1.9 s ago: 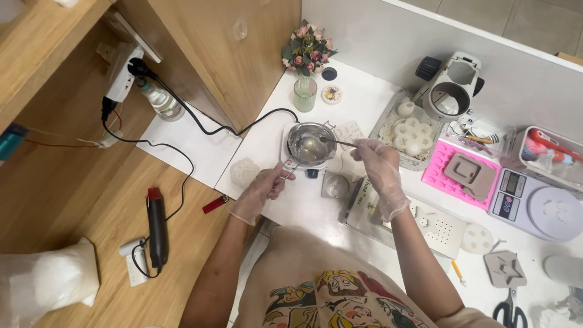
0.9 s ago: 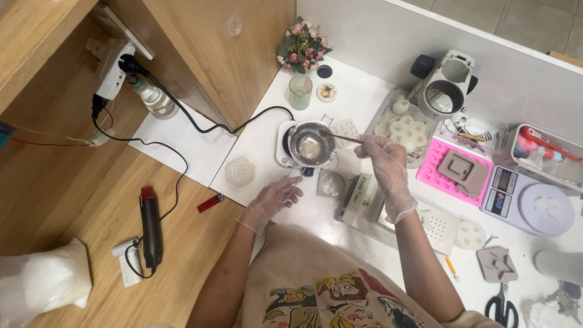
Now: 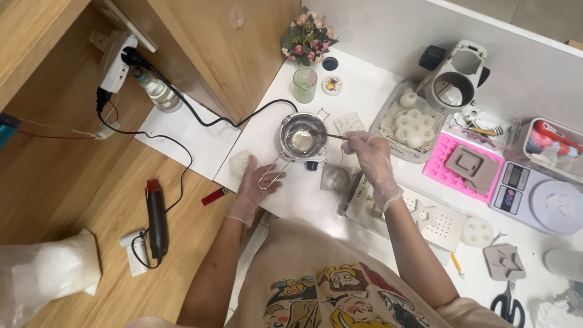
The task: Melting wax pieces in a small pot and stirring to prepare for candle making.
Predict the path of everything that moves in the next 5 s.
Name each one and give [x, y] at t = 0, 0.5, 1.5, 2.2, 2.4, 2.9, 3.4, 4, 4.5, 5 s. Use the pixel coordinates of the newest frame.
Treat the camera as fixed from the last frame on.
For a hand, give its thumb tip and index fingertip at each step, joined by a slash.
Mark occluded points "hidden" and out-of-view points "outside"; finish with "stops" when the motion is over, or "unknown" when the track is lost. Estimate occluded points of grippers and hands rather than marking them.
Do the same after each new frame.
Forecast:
long thin metal stirring spoon: [335, 137] [340, 136] [346, 137] [353, 131] [354, 131] [342, 137] [331, 143] [330, 142] [329, 141] [338, 133]
left hand: [254, 156]/[277, 167] [310, 170]/[307, 168] [267, 176]/[279, 184] [283, 151]/[290, 167] [280, 151]/[288, 167] [275, 154]/[280, 164] stops
right hand: [352, 138]/[346, 138] [359, 138]/[353, 139] [366, 139]/[360, 140] [376, 135]/[370, 136] [377, 134]/[371, 136] [361, 143]/[355, 141] [339, 145]/[335, 144] [334, 146]/[333, 143] [334, 143]/[332, 142] [354, 136]/[350, 135]

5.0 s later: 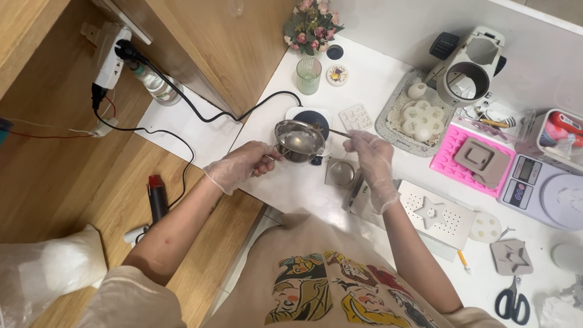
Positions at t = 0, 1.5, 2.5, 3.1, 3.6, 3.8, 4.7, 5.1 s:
small steel melting pot with wire handle: [300, 140] [307, 148] [313, 148] [332, 129] [337, 135] [337, 135] [337, 101] [328, 90]
long thin metal stirring spoon: [337, 132] [343, 129] [350, 128] [367, 113] [369, 111] [368, 111] [383, 107] [381, 106]
left hand: [273, 153]/[279, 163] [277, 163]/[284, 173] [283, 170]/[292, 181] [299, 162]/[309, 180] [306, 165]/[312, 179] [306, 165]/[311, 182] [307, 145]/[314, 171] [303, 137]/[310, 164]
right hand: [354, 136]/[350, 134] [366, 129]/[359, 129] [378, 129]/[370, 128] [407, 120]/[398, 118] [410, 118]/[400, 116] [410, 117]/[400, 115] [438, 119]/[427, 115] [442, 121]/[431, 116]

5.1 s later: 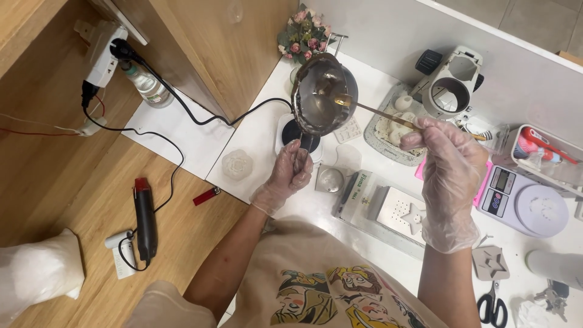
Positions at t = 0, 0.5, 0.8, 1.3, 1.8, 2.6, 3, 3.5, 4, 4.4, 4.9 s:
small steel melting pot with wire handle: [324, 95] [316, 84] [314, 83] [311, 79] [308, 75] [299, 92] [300, 109] [290, 125] [285, 137] [278, 143] [288, 153]
long thin metal stirring spoon: [378, 112] [369, 115] [342, 113] [331, 113] [329, 117] [362, 112] [361, 118] [359, 126] [354, 132] [351, 134] [356, 131]
left hand: [297, 139]/[303, 167] [292, 129]/[302, 157] [289, 129]/[303, 158] [287, 126]/[303, 154] [284, 124]/[300, 149] [273, 138]/[279, 159] [275, 142]/[271, 166] [265, 138]/[251, 164] [259, 140]/[247, 150] [255, 130]/[247, 142] [252, 143]/[236, 160]
right hand: [435, 129]/[425, 124] [414, 130]/[407, 127] [376, 128]/[370, 121] [371, 129]/[363, 120] [369, 131]/[363, 124] [400, 124]/[391, 123] [398, 128]/[390, 127] [392, 135]/[385, 134] [388, 142]/[380, 140] [385, 143]/[377, 141] [390, 141]/[381, 139]

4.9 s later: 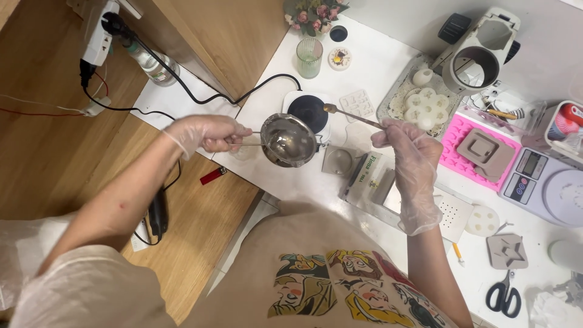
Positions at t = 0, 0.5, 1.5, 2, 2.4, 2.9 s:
small steel melting pot with wire handle: [288, 140] [305, 113] [303, 112] stops
left hand: [251, 131]/[234, 149] [276, 138]/[277, 163] [285, 144]/[285, 164] [285, 143]/[285, 163] [286, 140]/[286, 159] [291, 142]/[291, 160]

